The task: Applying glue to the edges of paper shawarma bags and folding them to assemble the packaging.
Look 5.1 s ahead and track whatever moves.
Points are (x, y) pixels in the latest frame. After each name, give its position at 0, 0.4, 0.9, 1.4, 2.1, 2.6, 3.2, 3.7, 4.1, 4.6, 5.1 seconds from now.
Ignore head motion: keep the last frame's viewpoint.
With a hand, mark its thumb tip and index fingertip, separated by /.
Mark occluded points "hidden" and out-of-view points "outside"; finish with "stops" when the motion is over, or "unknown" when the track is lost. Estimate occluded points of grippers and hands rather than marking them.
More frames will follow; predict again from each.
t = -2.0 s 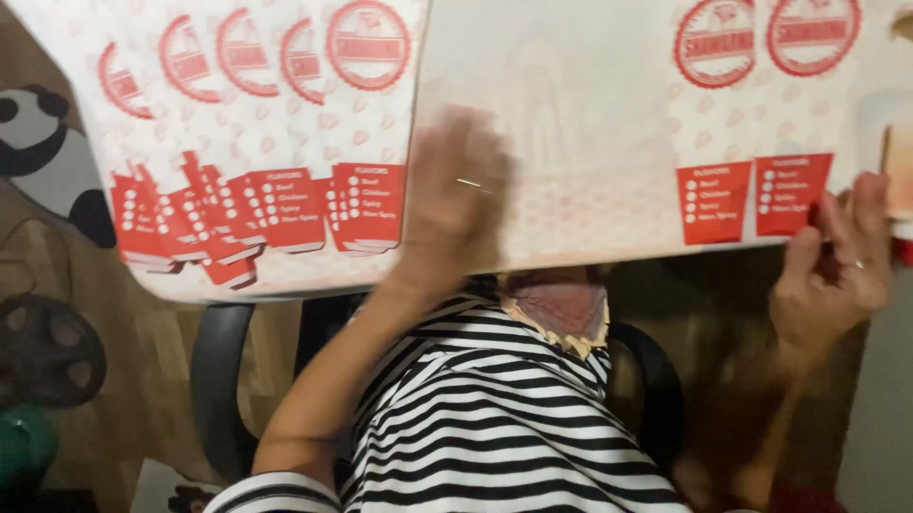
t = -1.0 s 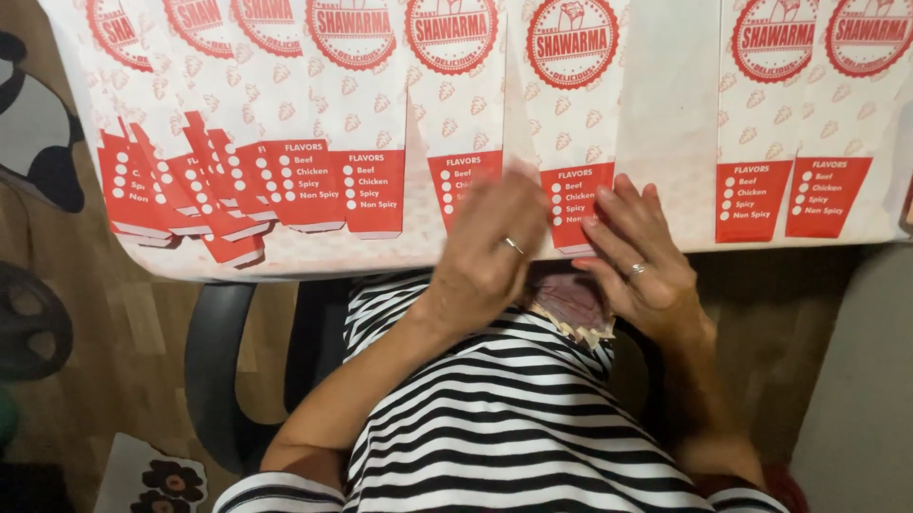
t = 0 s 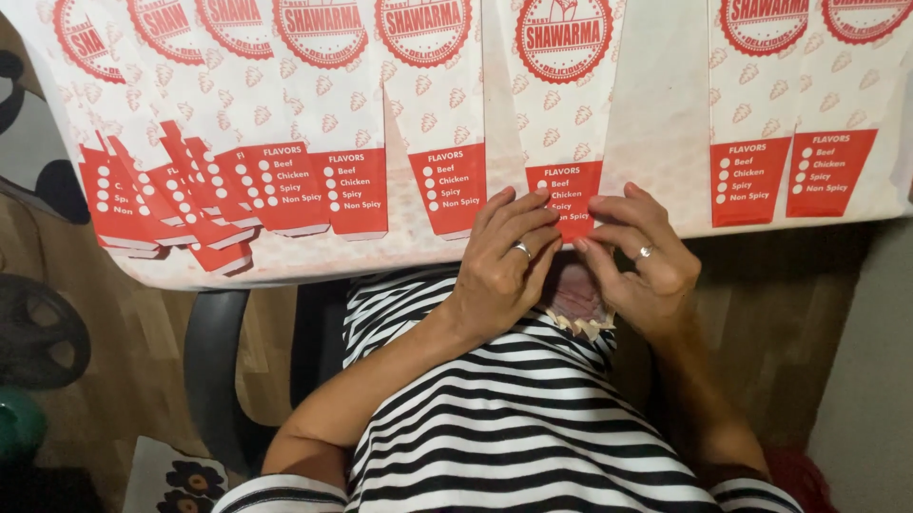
red and white shawarma paper bag: (565, 97) (567, 94) (684, 88) stops
red and white shawarma paper bag: (432, 86) (432, 86) (432, 86) (432, 86) (505, 97) (512, 107) (514, 104) (607, 92) stops
red and white shawarma paper bag: (337, 88) (337, 88) (337, 88) (337, 88) (337, 88) (337, 88) (337, 88) (337, 88) (337, 88) (409, 95) (463, 97)
left hand: (565, 239)/(559, 231) (554, 237)/(570, 204) (653, 224)/(674, 189) (577, 229)/(603, 199) (510, 242)/(510, 207) (519, 259)/(513, 243) (506, 241)/(516, 206) (598, 230)/(606, 192) (580, 232)/(572, 182) (425, 179)/(403, 136) (479, 253)/(478, 210)
right hand: (574, 234)/(590, 232) (603, 230)/(596, 228) (743, 215)/(758, 185) (752, 220)/(771, 190) (515, 253)/(523, 221) (524, 254)/(529, 243) (567, 236)/(561, 229) (662, 229)/(678, 194) (675, 229)/(687, 202) (689, 223)/(739, 179) (490, 260)/(492, 221)

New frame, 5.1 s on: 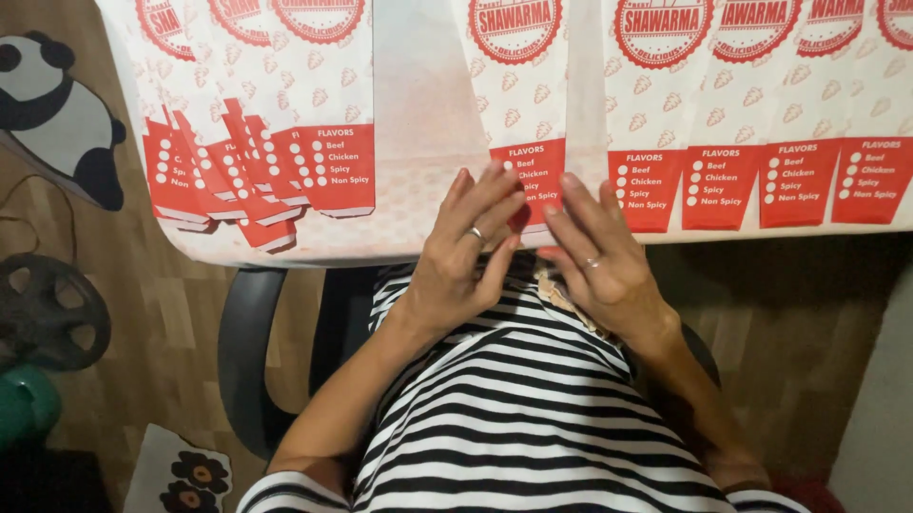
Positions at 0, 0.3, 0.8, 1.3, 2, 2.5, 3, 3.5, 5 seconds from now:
red and white shawarma paper bag: (519, 86) (535, 98) (535, 104) (536, 101) (575, 95) stops
red and white shawarma paper bag: (328, 68) (328, 68) (328, 68) (328, 68) (328, 68) (368, 80) (503, 107) stops
red and white shawarma paper bag: hidden hidden hidden hidden (240, 87) (240, 87) (240, 87) (240, 87) (339, 115)
left hand: (523, 239)/(527, 195) (532, 249)/(531, 220) (531, 237)/(523, 230) (514, 234)/(534, 201) (560, 231)/(570, 193) (376, 150)/(336, 107) (521, 200)/(474, 146) (496, 250)/(494, 225) (482, 238)/(436, 178)
right hand: (532, 247)/(540, 207) (536, 249)/(538, 219) (539, 235)/(550, 229) (603, 230)/(602, 218) (641, 231)/(643, 208) (567, 229)/(566, 200) (556, 234)/(552, 207) (498, 253)/(505, 221) (516, 245)/(484, 219)

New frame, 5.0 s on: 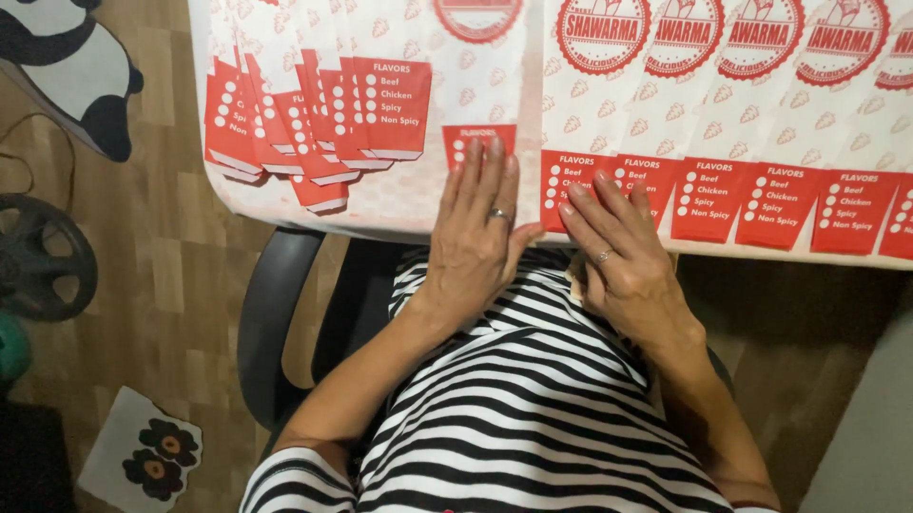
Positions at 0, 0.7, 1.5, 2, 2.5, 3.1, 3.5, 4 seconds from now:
red and white shawarma paper bag: (479, 68) (506, 86) (506, 89) stops
red and white shawarma paper bag: (391, 31) (391, 31) (391, 31) (391, 31) (313, 38) (457, 91) (448, 93) (423, 92)
left hand: (550, 225)/(516, 159) (506, 236)/(506, 207) (497, 217)/(493, 214) (435, 145)/(391, 95) (328, 108)/(300, 81) (476, 221)/(438, 165) (463, 204)/(437, 166) (449, 212)/(434, 171)
right hand: (583, 237)/(558, 206) (522, 238)/(513, 212) (510, 220)/(521, 218) (519, 217)/(507, 194) (515, 223)/(506, 197) (511, 223)/(497, 197) stops

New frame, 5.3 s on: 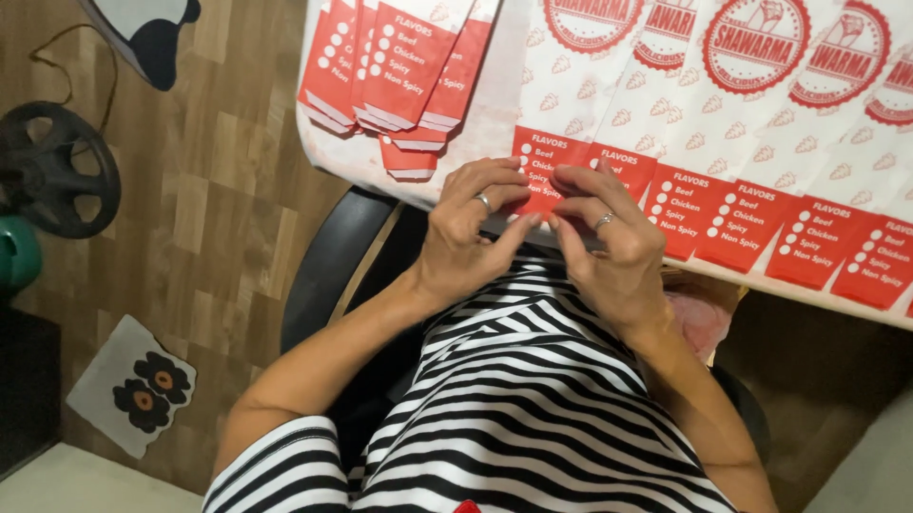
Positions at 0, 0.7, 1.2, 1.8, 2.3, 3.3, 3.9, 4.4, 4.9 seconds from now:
red and white shawarma paper bag: hidden hidden hidden (408, 9) (465, 29) (489, 52) (492, 58) (526, 49) (526, 49)
stack of shawarma paper bags: (408, 37) (399, 33) (387, 25) (336, 43) (498, 91) stops
left hand: (538, 210)/(530, 195) (424, 87)/outside (397, 65)/outside (388, 42)/(384, 45) (451, 159)/(470, 111) (447, 206)/(453, 182) (445, 187)/(442, 183) (455, 180)/(469, 173) (641, 243)/(660, 239)
right hand: (548, 210)/(555, 212) (551, 217)/(548, 195) (552, 214)/(548, 195) (550, 214)/(548, 197) (546, 214)/(539, 187) (448, 208)/(457, 182) (458, 193)/(469, 191) (510, 201)/(490, 192) outside

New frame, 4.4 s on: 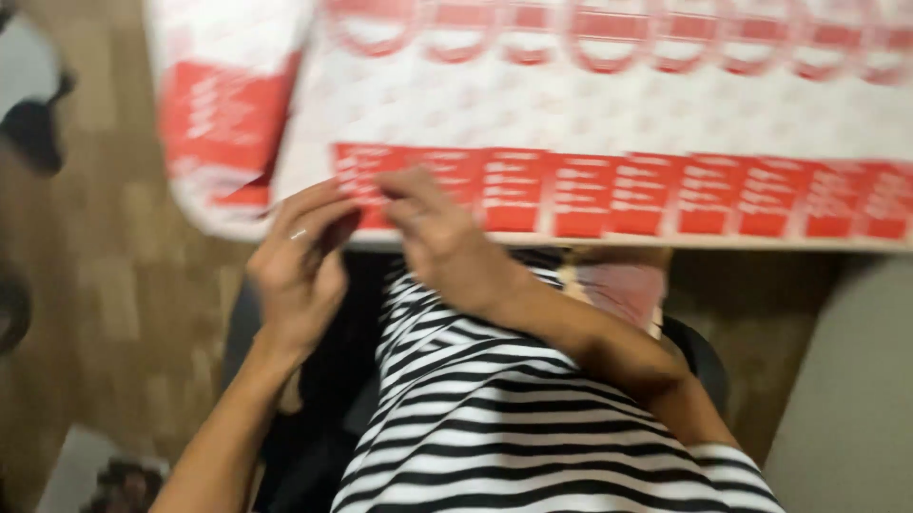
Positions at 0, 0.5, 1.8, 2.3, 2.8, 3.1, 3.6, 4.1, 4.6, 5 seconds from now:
left hand: (342, 219)/(353, 209) (528, 235)/(544, 226) (852, 214)/(879, 190) (879, 214)/(879, 189) (875, 186)/(879, 185) (845, 193)/(874, 185) (816, 197)/(824, 177) (796, 222)/(811, 190) (812, 197)/(814, 191) (785, 191)/(809, 189)
right hand: (406, 223)/(382, 220) outside outside outside outside outside outside (900, 242)/outside outside outside

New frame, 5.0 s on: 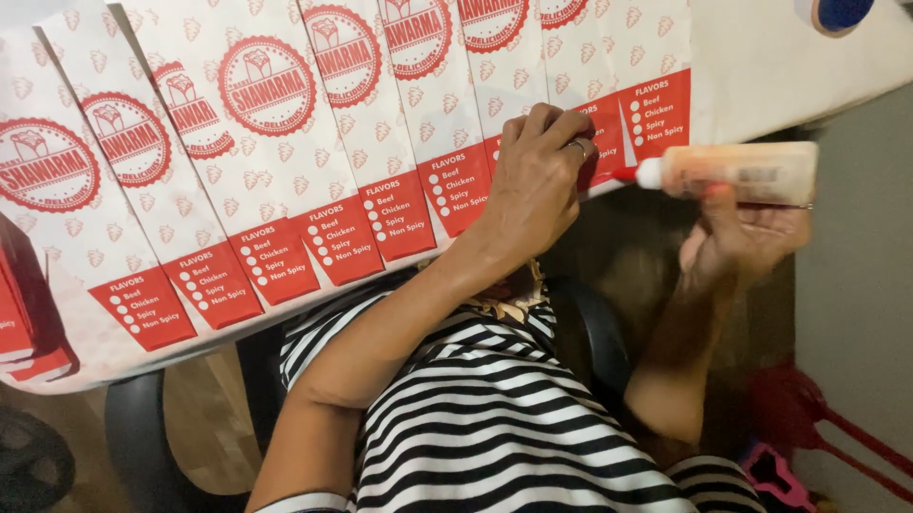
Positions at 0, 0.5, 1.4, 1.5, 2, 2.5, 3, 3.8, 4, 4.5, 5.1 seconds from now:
glue bottle with red nozzle: (735, 172) (687, 189) (624, 199) (669, 192) (608, 202) (644, 205) (538, 222) (538, 221) (609, 218) (487, 243) (512, 245)
left hand: (561, 169)/(580, 161) (531, 204)/(517, 190) (534, 219)/(516, 188) (531, 206)/(517, 184) (513, 197)/(518, 184) (445, 198)/(446, 213) (463, 243)/(450, 213) (438, 212)/(446, 210) (422, 213)/(426, 221) (399, 270)/(383, 250) (401, 257)/(386, 237)
right hand: (714, 181)/(769, 160) (670, 199)/(699, 171) (605, 214)/(649, 192) (647, 202)/(673, 190) (591, 220)/(634, 190) (629, 224)/(662, 173) (511, 236)/(557, 210) (526, 237)/(571, 195) (589, 234)/(631, 189) (465, 259)/(507, 224) (484, 253)/(531, 208)

